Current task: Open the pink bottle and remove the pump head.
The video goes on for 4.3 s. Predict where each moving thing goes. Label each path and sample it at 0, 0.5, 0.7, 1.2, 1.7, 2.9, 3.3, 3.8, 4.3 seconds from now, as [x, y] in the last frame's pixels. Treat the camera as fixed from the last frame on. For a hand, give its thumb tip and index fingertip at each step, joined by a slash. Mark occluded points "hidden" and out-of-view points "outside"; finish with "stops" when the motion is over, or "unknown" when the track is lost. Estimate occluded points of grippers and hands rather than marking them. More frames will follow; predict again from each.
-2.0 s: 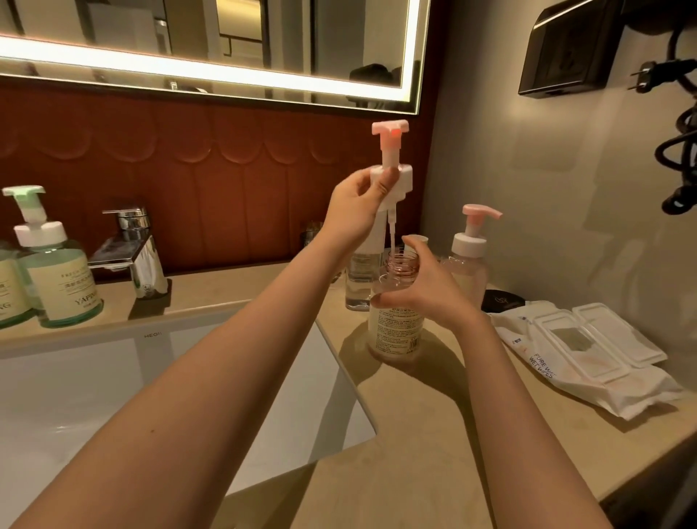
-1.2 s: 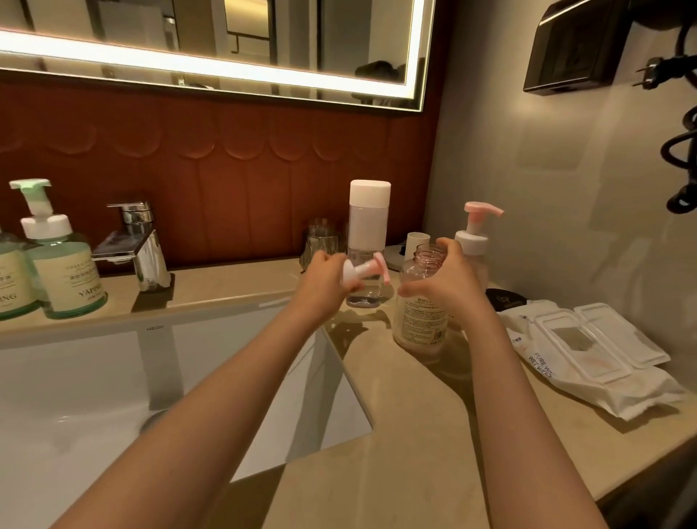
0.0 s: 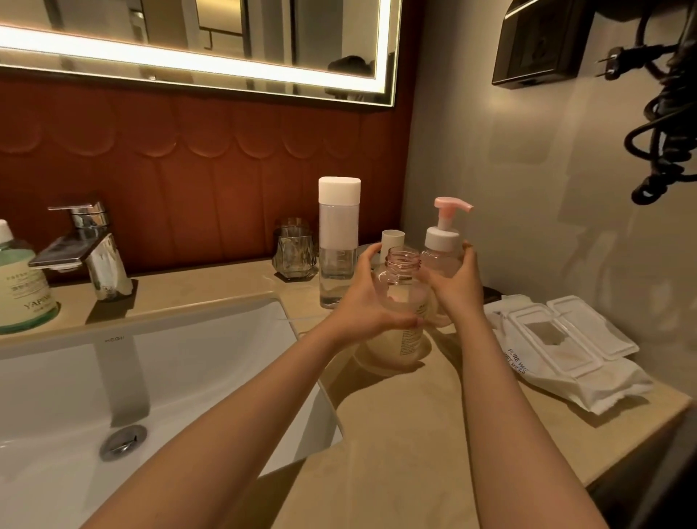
pink translucent bottle: [399, 308] [381, 310] stops
pink translucent bottle: [440, 281] [452, 251] [467, 246] [429, 364] [381, 389] [335, 393] [348, 376] [360, 366] [382, 347]
pink and white pump head: [443, 233] [479, 186] [475, 167] [406, 216] [380, 258] [341, 270] [253, 177] [295, 253] [342, 318]
left hand: [423, 319]/[381, 242] [412, 283]/[351, 215] [398, 235]/[346, 196] [443, 211]/[429, 187] [423, 286]/[402, 244] [370, 291]/[352, 254] [297, 185]/[269, 181] [304, 278]/[286, 200] [349, 335]/[333, 302]
right hand: [415, 263]/[461, 242] [435, 227]/[490, 213] [438, 217]/[494, 192] [419, 311]/[403, 252] [355, 322]/[403, 271] [321, 331]/[370, 279] [331, 324]/[383, 276] [345, 329]/[397, 276] [363, 334]/[412, 281]

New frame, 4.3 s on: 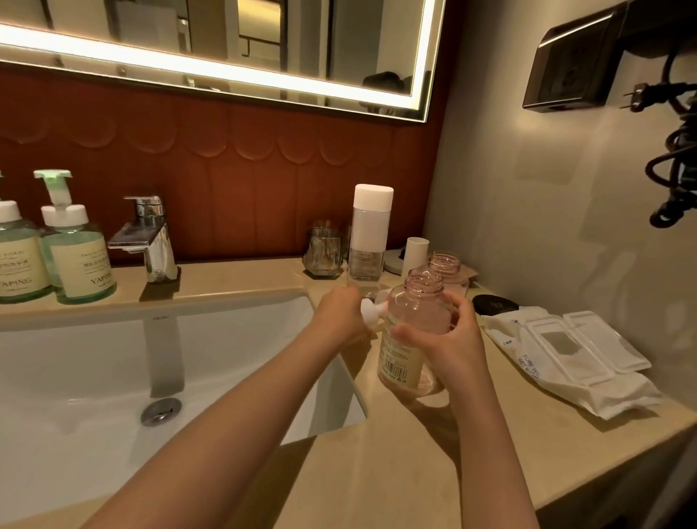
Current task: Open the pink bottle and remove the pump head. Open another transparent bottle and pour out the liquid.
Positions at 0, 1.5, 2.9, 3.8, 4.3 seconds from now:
pink translucent bottle: [415, 333] [405, 311] outside stops
pink and white pump head: [371, 312] [360, 320] hidden hidden hidden
tall clear bottle: [368, 240] [369, 234] [361, 441] [355, 500] [359, 491]
white bottle cap: [372, 197] [373, 193] [379, 261] [374, 280] [374, 271]
left hand: [373, 330]/[360, 299] [388, 242]/[355, 227] [424, 351]/[353, 301] [443, 362]/[386, 312] [449, 361]/[386, 306]
right hand: [391, 326]/[438, 283] [381, 308]/[433, 270] [323, 228]/[376, 247] [347, 294]/[287, 263] [313, 282]/[331, 253]

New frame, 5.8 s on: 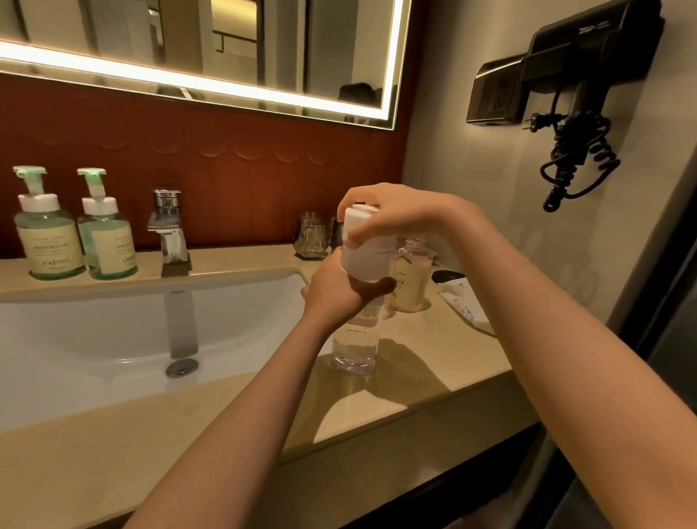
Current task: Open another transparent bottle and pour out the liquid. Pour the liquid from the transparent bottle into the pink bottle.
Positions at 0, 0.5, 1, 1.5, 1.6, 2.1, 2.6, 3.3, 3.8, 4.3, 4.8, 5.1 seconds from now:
pink translucent bottle: hidden hidden hidden hidden hidden hidden hidden [393, 274] [389, 282] [382, 292] [375, 295] [376, 296]
tall clear bottle: [362, 299] [383, 299] [385, 296] [389, 294] [388, 295] [388, 295] [393, 294] [432, 289] [432, 289] [451, 293] [471, 290] [465, 286]
white bottle cap: [366, 224] [390, 221] [402, 205] [446, 256] [439, 276] [431, 311] stops
left hand: [403, 275]/[367, 253] [422, 277]/[388, 249] [418, 275]/[386, 247] [421, 290]/[398, 245] [415, 303]/[400, 255] [415, 302]/[392, 257] [413, 255]/[385, 247] [400, 274]/[353, 245] [402, 279]/[359, 260] [404, 301]/[365, 262] [407, 307]/[371, 266] [406, 308]/[372, 265]
right hand: [340, 238]/[334, 213] [368, 229]/[389, 206] [382, 221]/[379, 187] [441, 233]/[446, 225] [430, 257]/[439, 244] [420, 310]/[442, 300] [366, 291]/[409, 241] [406, 276]/[450, 248] [403, 277]/[450, 247] [414, 283]/[450, 247] [439, 297]/[450, 246] [434, 296]/[444, 244]

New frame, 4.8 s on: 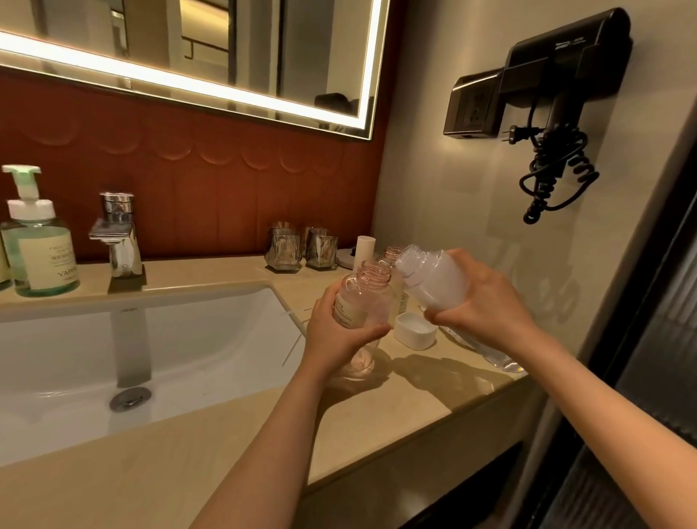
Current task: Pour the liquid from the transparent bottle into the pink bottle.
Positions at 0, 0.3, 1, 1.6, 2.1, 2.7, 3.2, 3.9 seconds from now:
tall clear bottle: [460, 305] [452, 301] [463, 282] [453, 277] [453, 272] stops
left hand: [392, 325]/[351, 279] [390, 326]/[352, 278] [388, 324]/[353, 279] [378, 320]/[349, 282] stops
right hand: [425, 313]/[436, 258] [420, 312]/[429, 256] [426, 304]/[425, 245] [416, 296]/[413, 242] [416, 289]/[409, 236] stops

